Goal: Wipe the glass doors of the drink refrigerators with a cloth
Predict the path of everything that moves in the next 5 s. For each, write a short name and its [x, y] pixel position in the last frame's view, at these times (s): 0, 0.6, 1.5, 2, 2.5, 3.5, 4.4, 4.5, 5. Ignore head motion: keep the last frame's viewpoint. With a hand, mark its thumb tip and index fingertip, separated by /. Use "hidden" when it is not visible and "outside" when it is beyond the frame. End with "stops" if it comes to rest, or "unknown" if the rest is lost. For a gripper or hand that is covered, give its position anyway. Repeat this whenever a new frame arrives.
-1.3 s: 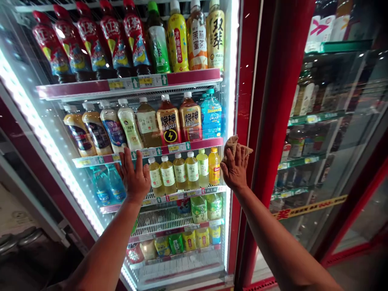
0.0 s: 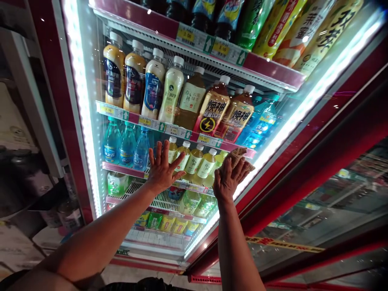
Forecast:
brown cleaning cloth: [238, 162] [228, 164] [200, 154] [192, 151] [180, 146] [149, 138] [121, 123] [120, 127] [105, 128]
left hand: [183, 171]/[186, 153] [172, 174]/[177, 154] [162, 175]/[163, 149] [157, 177]/[160, 152] [137, 163]/[145, 150] [111, 158]/[110, 137] [96, 150]/[82, 122] [94, 150]/[77, 122] [80, 149]/[53, 116]
right hand: [218, 171]/[229, 157] [209, 172]/[220, 158] [185, 166]/[193, 151] [176, 163]/[183, 148] [165, 159]/[173, 145] [138, 152]/[141, 135] [112, 140]/[107, 121] [111, 143]/[106, 125] [98, 143]/[92, 126]

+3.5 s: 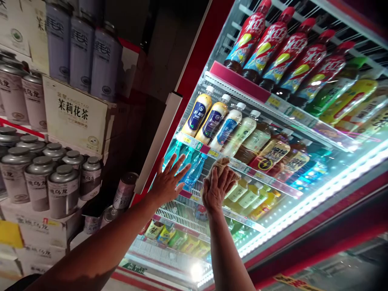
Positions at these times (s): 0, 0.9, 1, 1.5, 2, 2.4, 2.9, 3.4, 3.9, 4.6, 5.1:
brown cleaning cloth: [221, 171] [203, 155] [200, 158] [184, 155] [175, 144] [174, 149] [170, 161] [184, 168] [198, 174] [233, 185] [252, 191]
left hand: [183, 182]/[191, 165] [174, 173]/[182, 154] [174, 173]/[181, 154] [173, 174]/[177, 152] [173, 177]/[176, 151] [173, 183]/[174, 154] [178, 197]/[178, 166] [177, 177]/[173, 157] [179, 175]/[168, 155] [211, 189]/[214, 172] [211, 187]/[215, 173]
right hand: [206, 179]/[215, 167] [188, 166]/[195, 152] [185, 168]/[191, 155] [174, 166]/[175, 152] [165, 157]/[169, 143] [155, 161]/[157, 146] [155, 171]/[157, 157] [177, 181]/[178, 168] [189, 184]/[194, 173] [215, 190]/[227, 180] [227, 194]/[246, 187]

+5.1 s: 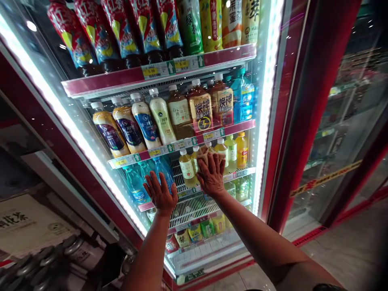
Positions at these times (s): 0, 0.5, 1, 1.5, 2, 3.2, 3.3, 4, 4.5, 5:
brown cleaning cloth: [208, 157] [218, 156] [227, 153] [242, 150] [254, 145] [272, 149] [276, 155] [267, 154] [257, 156] [242, 160]
left hand: [174, 183]/[160, 173] [173, 183]/[159, 172] [173, 183]/[158, 172] [172, 183]/[157, 172] [171, 183]/[157, 172] [173, 183]/[159, 173] [174, 183]/[159, 173] [176, 184]/[157, 174] [185, 187]/[167, 178] [197, 191]/[170, 182]
right hand: [195, 174]/[197, 160] [205, 171]/[209, 158] [215, 171]/[217, 157] [229, 166]/[233, 153] [238, 161]/[245, 148] [258, 161]/[264, 148] [260, 165]/[269, 152] [252, 168]/[259, 155] [243, 170]/[247, 157] [233, 175]/[236, 163]

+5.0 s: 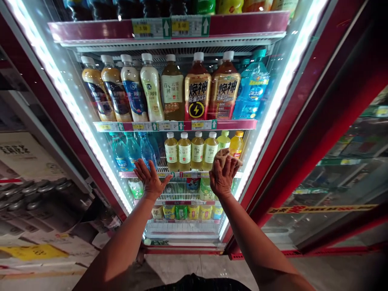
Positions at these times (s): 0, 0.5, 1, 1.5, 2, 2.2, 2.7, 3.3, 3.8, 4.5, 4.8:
brown cleaning cloth: [226, 160] [213, 160] [196, 162] [184, 162] [175, 163] [173, 166] [161, 167] [149, 164] [138, 163] [122, 162] [118, 162]
left hand: [172, 175]/[148, 159] [167, 175]/[159, 162] [166, 177]/[160, 164] [165, 180]/[158, 167] [153, 185]/[152, 171] [148, 185]/[149, 172] [132, 184]/[132, 172] [125, 185]/[113, 172] [122, 185]/[107, 171] [122, 193]/[105, 179] [119, 197]/[106, 182]
right hand: [212, 172]/[217, 161] [200, 172]/[203, 161] [187, 175]/[186, 162] [176, 174]/[174, 162] [168, 174]/[164, 163] [168, 177]/[163, 166] [155, 178]/[149, 168] [143, 173]/[137, 163] [132, 175]/[125, 165] [118, 175]/[110, 166] [113, 174]/[105, 165]

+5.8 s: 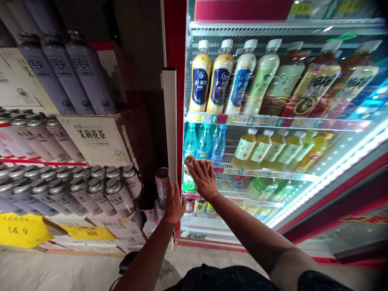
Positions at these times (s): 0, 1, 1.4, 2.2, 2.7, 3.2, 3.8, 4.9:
brown cleaning cloth: [195, 165] [227, 166] [231, 175] [262, 170] [282, 171] [300, 174] [319, 177] [330, 188]
left hand: [183, 194]/[175, 179] [196, 184]/[189, 169] [199, 183]/[188, 169] [222, 185]/[220, 170] [233, 187]/[235, 172] [232, 186]/[230, 170] [238, 188]/[231, 172] [241, 196]/[239, 182]
right hand: [192, 176]/[185, 166] [218, 176]/[216, 166] [229, 184]/[224, 176] [252, 180]/[255, 169] [266, 181]/[276, 169] [278, 181]/[294, 171] [296, 185]/[312, 174] [307, 192]/[320, 182]

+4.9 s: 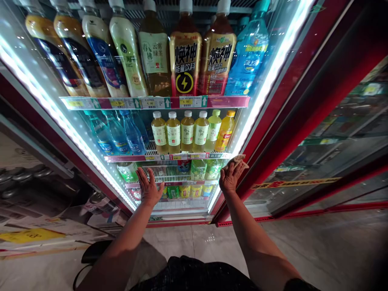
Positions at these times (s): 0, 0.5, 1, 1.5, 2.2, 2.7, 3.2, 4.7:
brown cleaning cloth: [237, 163] [230, 170] [218, 170] [207, 168] [192, 165] [183, 164] [166, 166] [132, 165]
right hand: [222, 169]/[231, 159] [218, 176]/[224, 164] [208, 177]/[209, 167] [198, 177]/[197, 168] [184, 174]/[184, 165] [173, 175]/[173, 164] [159, 174]/[157, 165] [125, 178]/[122, 169]

